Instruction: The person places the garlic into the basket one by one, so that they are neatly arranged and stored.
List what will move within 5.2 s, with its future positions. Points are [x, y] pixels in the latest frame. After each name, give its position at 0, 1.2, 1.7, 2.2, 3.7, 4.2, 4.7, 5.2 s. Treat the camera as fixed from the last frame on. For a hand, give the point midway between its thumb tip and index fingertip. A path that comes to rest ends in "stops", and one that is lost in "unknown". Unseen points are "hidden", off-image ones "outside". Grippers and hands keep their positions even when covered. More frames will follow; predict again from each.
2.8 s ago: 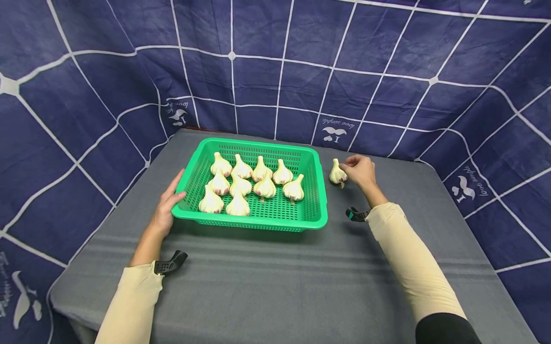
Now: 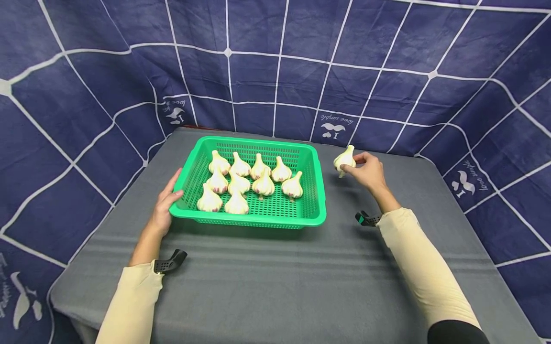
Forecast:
white garlic bulb: [344, 161] [340, 148] [326, 149] [311, 156] [264, 188] [257, 197] [256, 202] [257, 203]
right hand: [348, 163] [342, 151] [329, 154] [313, 161] [267, 194] [260, 201] [261, 209] [268, 200]

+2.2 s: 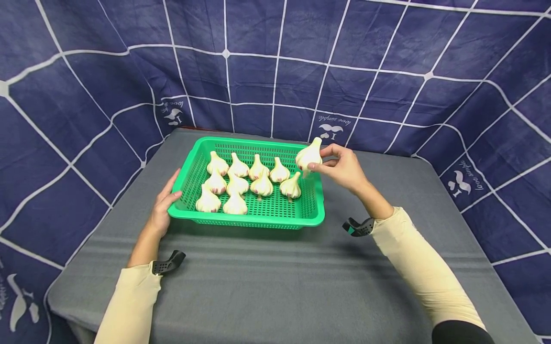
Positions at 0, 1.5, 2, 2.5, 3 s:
white garlic bulb: [309, 157] [263, 188] [255, 198] [255, 203] [256, 203]
right hand: [312, 161] [265, 194] [259, 201] [259, 209] [267, 200]

